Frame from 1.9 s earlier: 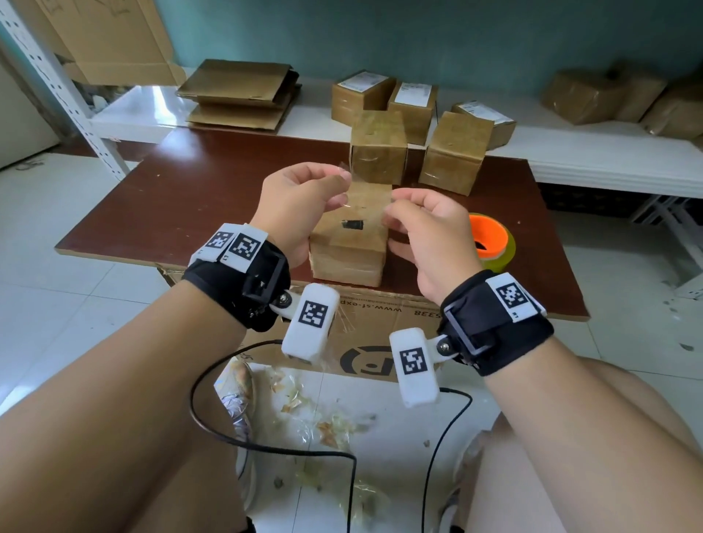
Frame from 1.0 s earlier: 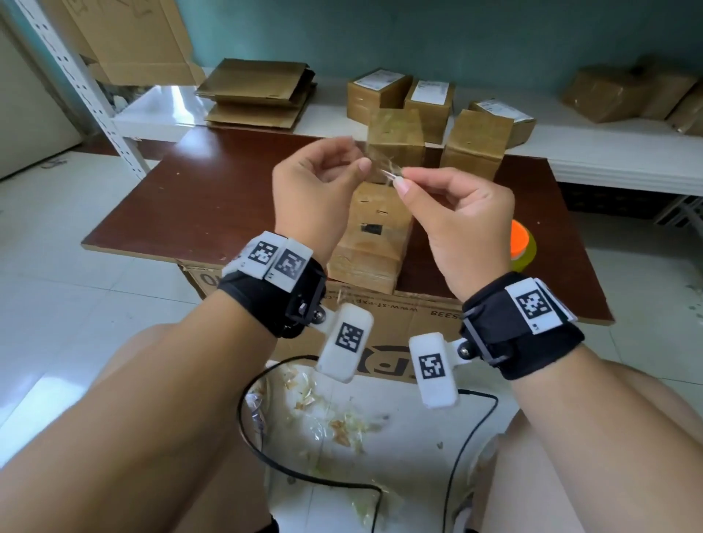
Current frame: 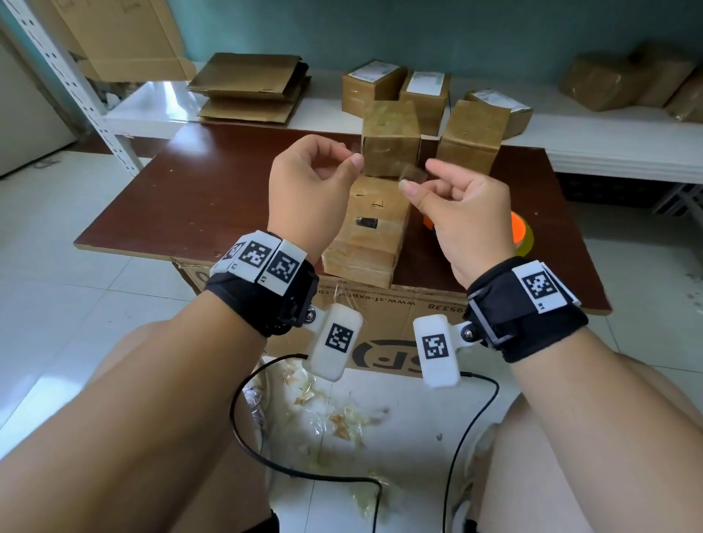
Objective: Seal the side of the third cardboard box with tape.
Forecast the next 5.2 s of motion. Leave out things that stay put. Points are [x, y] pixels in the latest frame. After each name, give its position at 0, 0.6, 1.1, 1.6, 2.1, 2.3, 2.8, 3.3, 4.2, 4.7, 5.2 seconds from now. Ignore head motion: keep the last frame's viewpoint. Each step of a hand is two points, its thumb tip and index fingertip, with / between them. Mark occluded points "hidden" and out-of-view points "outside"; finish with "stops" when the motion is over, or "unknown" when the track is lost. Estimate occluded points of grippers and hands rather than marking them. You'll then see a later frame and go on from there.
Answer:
cardboard box with black mark: [366, 233] [366, 233] [366, 233] [366, 233] [366, 233] [366, 233] [366, 233] [366, 227] [390, 206] [369, 221] [366, 217]
clear tape strip: [387, 171] [384, 184] [382, 184] [379, 187] [371, 194] [372, 198] [375, 201] [376, 202] hidden hidden hidden
left hand: [357, 159]/[351, 162] [362, 181]/[353, 191] [367, 163]/[356, 173] [356, 172]/[356, 182] [355, 196]/[335, 169] [357, 197]/[339, 168] [360, 196]/[350, 177] [364, 200]/[328, 192] [390, 222]/[376, 206] [375, 191]/[343, 227] [360, 185]/[347, 217]
right hand: [409, 181]/[428, 160] [409, 182]/[409, 191] [396, 160]/[398, 169] [394, 157]/[394, 165] [390, 171]/[390, 181] [385, 178]/[387, 184] [384, 185]/[387, 190] [390, 180]/[405, 189] [437, 160]/[434, 156] [380, 223]/[397, 185] [388, 209]/[410, 178]

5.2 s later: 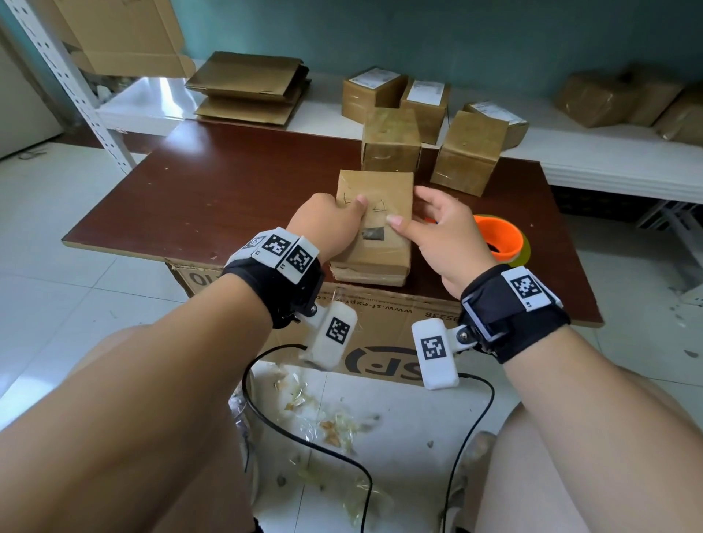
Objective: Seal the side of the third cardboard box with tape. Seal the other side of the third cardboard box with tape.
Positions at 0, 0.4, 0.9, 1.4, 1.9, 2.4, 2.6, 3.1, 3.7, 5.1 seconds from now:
cardboard box with black mark: [373, 226] [384, 229] [419, 253] stops
blue and orange tape dispenser: [499, 240] [499, 240] [462, 235] [479, 187] [450, 163] [443, 178] [447, 174] [458, 173] [460, 193] [452, 249]
left hand: [362, 192]/[348, 223] [369, 195]/[355, 209] [363, 176]/[374, 210] [412, 197]/[412, 193] [403, 191]/[404, 166] [408, 204]/[413, 196] [402, 205]/[417, 199] [409, 206]/[415, 196] [391, 136]/[407, 157] [387, 205]/[393, 203]
right hand: [389, 217]/[411, 187] [404, 205]/[420, 185] [439, 244]/[483, 229] [491, 176]/[518, 168] [503, 147]/[467, 151] [477, 164]/[438, 172] [463, 168]/[431, 170] [468, 172]/[437, 188] [448, 194]/[467, 235] [444, 259]/[468, 272]

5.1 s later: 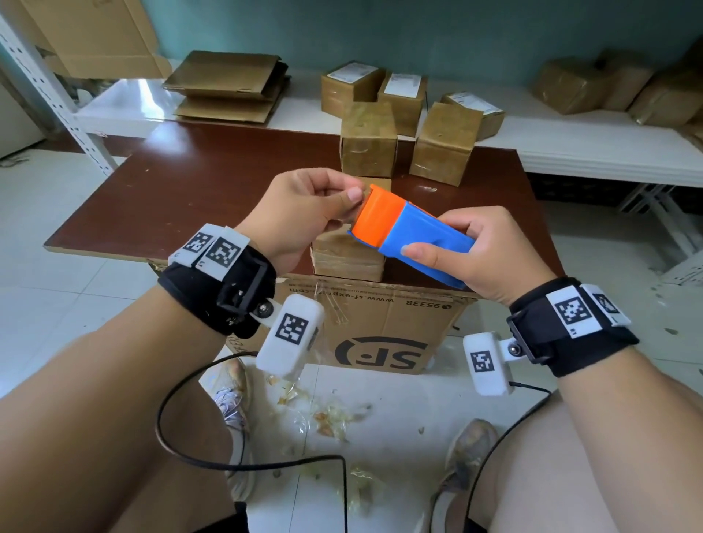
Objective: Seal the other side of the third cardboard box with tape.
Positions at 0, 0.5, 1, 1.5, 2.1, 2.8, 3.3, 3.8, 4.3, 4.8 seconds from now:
cardboard box with black mark: [347, 238] [347, 238] [347, 238] [347, 238] [366, 234] [363, 240] [353, 243] stops
blue and orange tape dispenser: [412, 234] [430, 231] [424, 203] [478, 187] [454, 235] stops
clear tape strip: hidden hidden [384, 174] [385, 166] [343, 192] [344, 191] [359, 192] [347, 179] [350, 207] [346, 209]
left hand: [357, 196]/[361, 195] [365, 203]/[372, 199] [379, 174]/[388, 171] [372, 168]/[376, 165] [332, 194]/[337, 184] [332, 180]/[333, 178] [351, 179]/[352, 174] [335, 163]/[295, 129] [338, 197]/[337, 199] [332, 197]/[328, 209]
right hand: [410, 245]/[436, 258] [415, 238]/[469, 255] [414, 200]/[462, 233] [467, 174]/[501, 208] [395, 203]/[407, 186] [399, 208]/[404, 198] [367, 188]/[369, 192] [362, 186]/[369, 195] [365, 203]/[366, 201] [363, 202]/[365, 207]

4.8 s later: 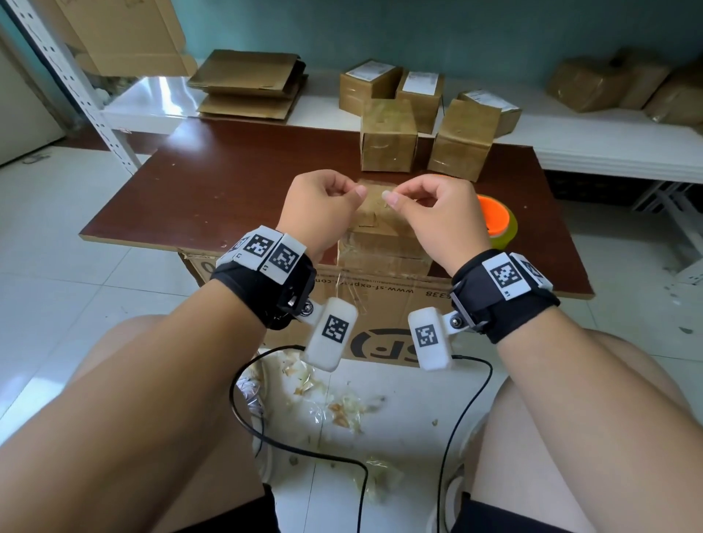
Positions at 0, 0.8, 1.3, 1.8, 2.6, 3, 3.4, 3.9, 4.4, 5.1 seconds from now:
cardboard box with black mark: [381, 232] [381, 232] [381, 232] [382, 230] [385, 215] [383, 214] [371, 214] [375, 215] [383, 217] [409, 152]
left hand: [361, 187]/[357, 199] [367, 204]/[356, 214] [358, 212]/[353, 222] [351, 215]/[339, 213] [376, 204]/[341, 216] [376, 209]/[341, 214] [356, 204]/[328, 212] [362, 201]/[339, 223] [346, 199]/[330, 230] [360, 144]/[375, 150]
right hand: [391, 192]/[393, 198] [380, 206]/[396, 200] [378, 207]/[395, 201] [379, 208]/[411, 175] [407, 187]/[437, 156] [407, 199]/[452, 163] [390, 208]/[429, 171] [372, 200]/[423, 178] [403, 195]/[433, 167] [407, 154]/[480, 135]

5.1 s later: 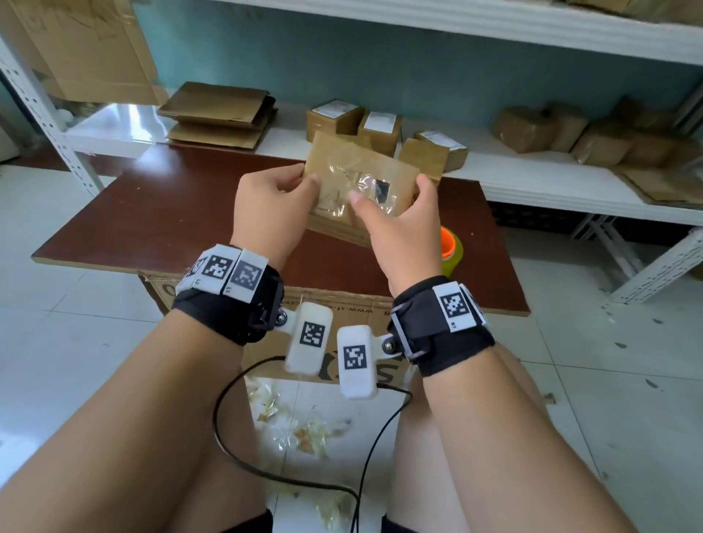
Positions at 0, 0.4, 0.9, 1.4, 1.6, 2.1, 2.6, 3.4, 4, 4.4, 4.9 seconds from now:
cardboard box with black mark: [358, 187] [368, 218] [361, 218] [351, 231] [349, 228] [363, 226] [347, 229] [342, 221] [337, 223] [340, 237] [350, 216]
left hand: [316, 178]/[330, 184] [328, 209]/[327, 210] [351, 211]/[321, 207] [344, 208]/[305, 225] [343, 202]/[301, 224] [327, 195]/[319, 231] [310, 208]/[315, 231] [345, 218]/[303, 206] [320, 210]/[302, 207] [330, 210]/[297, 206] [335, 207]/[320, 178]
right hand: [357, 188]/[422, 174] [351, 218]/[421, 201] [370, 214]/[428, 195] [360, 228]/[398, 190] [368, 222]/[395, 182] [368, 211]/[399, 178] [365, 211]/[379, 179] [362, 216]/[397, 187] [362, 221]/[389, 206] [345, 229]/[395, 224] [381, 204]/[392, 207]

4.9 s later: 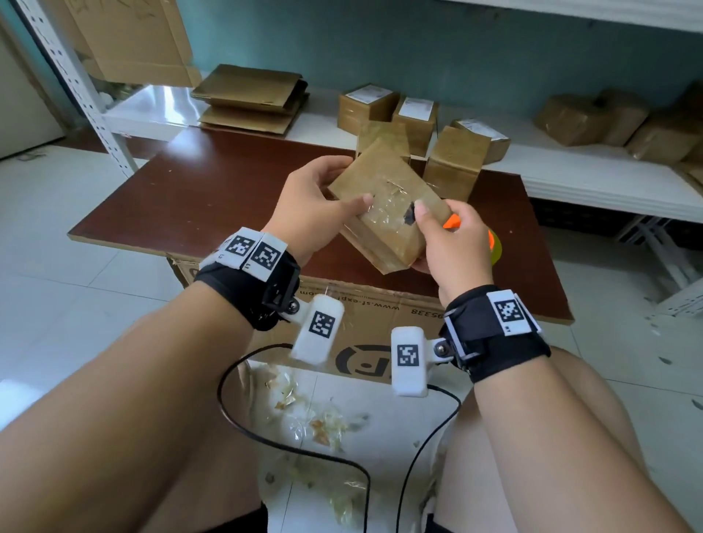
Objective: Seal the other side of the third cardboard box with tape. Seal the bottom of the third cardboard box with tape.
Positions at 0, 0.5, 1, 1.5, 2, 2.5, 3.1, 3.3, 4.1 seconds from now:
cardboard box with black mark: [388, 206] [360, 217] [330, 200] stops
blue and orange tape dispenser: [485, 240] [485, 240] [445, 231] [462, 216] [457, 183] [442, 174] [452, 180] [451, 190] [427, 225]
left hand: [369, 196]/[353, 164] [363, 208]/[306, 197] [339, 194]/[328, 193] [377, 188]/[370, 172] [433, 251]/[389, 158] [428, 248]/[382, 154] [403, 134]/[374, 146] [363, 135]/[392, 165] [369, 189]/[370, 193]
right hand: [418, 195]/[429, 198] [396, 229]/[397, 214] [424, 218]/[446, 215] [446, 218]/[462, 218] [468, 186]/[453, 184] [462, 169]/[430, 170] [447, 171]/[430, 186] [441, 173]/[430, 207] [413, 213]/[442, 255]

